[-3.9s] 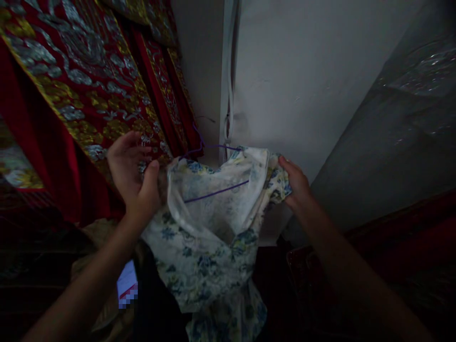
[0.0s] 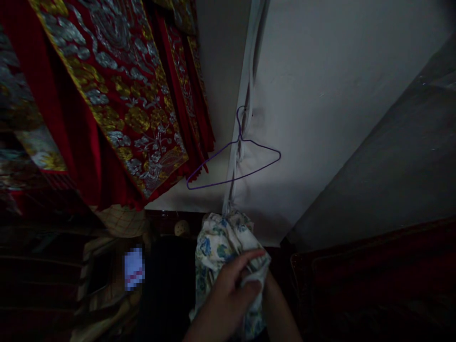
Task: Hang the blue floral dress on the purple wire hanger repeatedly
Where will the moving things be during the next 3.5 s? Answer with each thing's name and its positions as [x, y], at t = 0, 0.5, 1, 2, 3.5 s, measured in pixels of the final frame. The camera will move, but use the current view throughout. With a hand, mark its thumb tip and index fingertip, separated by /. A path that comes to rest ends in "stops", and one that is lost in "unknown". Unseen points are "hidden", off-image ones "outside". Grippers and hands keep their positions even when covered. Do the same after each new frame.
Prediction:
blue floral dress: [222, 261] [243, 291] [236, 288] [233, 248] [239, 228]
purple wire hanger: [237, 157] [237, 157] [237, 157] [250, 157] [244, 146]
left hand: [257, 286]/[261, 255] [248, 239]/[263, 229] [232, 274]/[217, 280] [186, 187]/[194, 187] [210, 145]/[202, 159]

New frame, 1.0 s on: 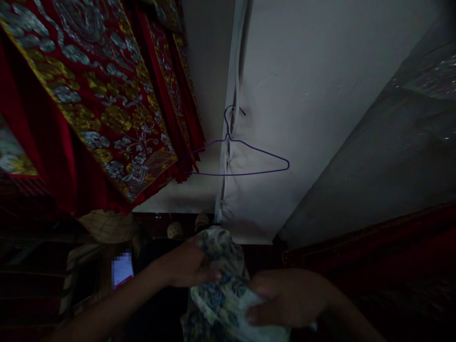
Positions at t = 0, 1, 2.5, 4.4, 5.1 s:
blue floral dress: [224, 290] [222, 248] [228, 229] [218, 235] [213, 235]
purple wire hanger: [234, 155] [237, 157] [232, 146] [237, 151] [237, 151]
left hand: [221, 275]/[206, 282] [175, 188]/[183, 189] [197, 145]/[190, 159] [188, 229]/[186, 220] [194, 252]/[190, 239]
right hand: [250, 326]/[264, 335] [251, 178]/[253, 188] unknown

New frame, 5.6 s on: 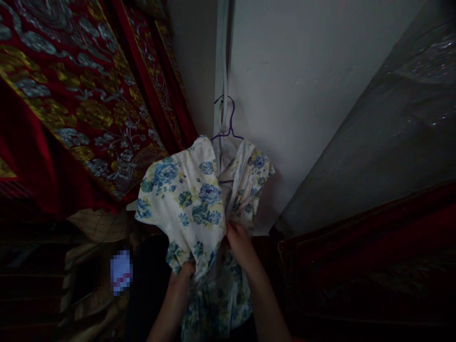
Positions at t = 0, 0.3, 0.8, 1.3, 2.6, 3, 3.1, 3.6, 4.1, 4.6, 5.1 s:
blue floral dress: [210, 233] [209, 235] [220, 230] [224, 222] [221, 263] [203, 258] [223, 261] [222, 275] [212, 249] [216, 247] [219, 241]
purple wire hanger: [229, 144] [229, 144] [229, 144] [229, 144] [229, 144] [229, 144] [229, 144] [229, 144] [229, 144] [243, 154] [238, 154]
left hand: [191, 257]/[191, 247] [193, 252]/[178, 236] [223, 251]/[223, 260] [236, 251]/[236, 254] [184, 213]/[185, 215] [249, 270]/[253, 246] [231, 255]/[223, 215] [200, 277]/[205, 273] [178, 224]/[179, 226] [175, 196]/[180, 197] [188, 154]/[199, 146]
right hand: [221, 219]/[219, 233] [217, 235]/[220, 251] [233, 207]/[231, 221] [245, 150]/[241, 165] [232, 252]/[251, 263] [242, 221]/[227, 231] [243, 211]/[223, 228] [238, 254]/[235, 250] [235, 169]/[230, 164] [261, 176]/[266, 186] [274, 190]/[275, 161]

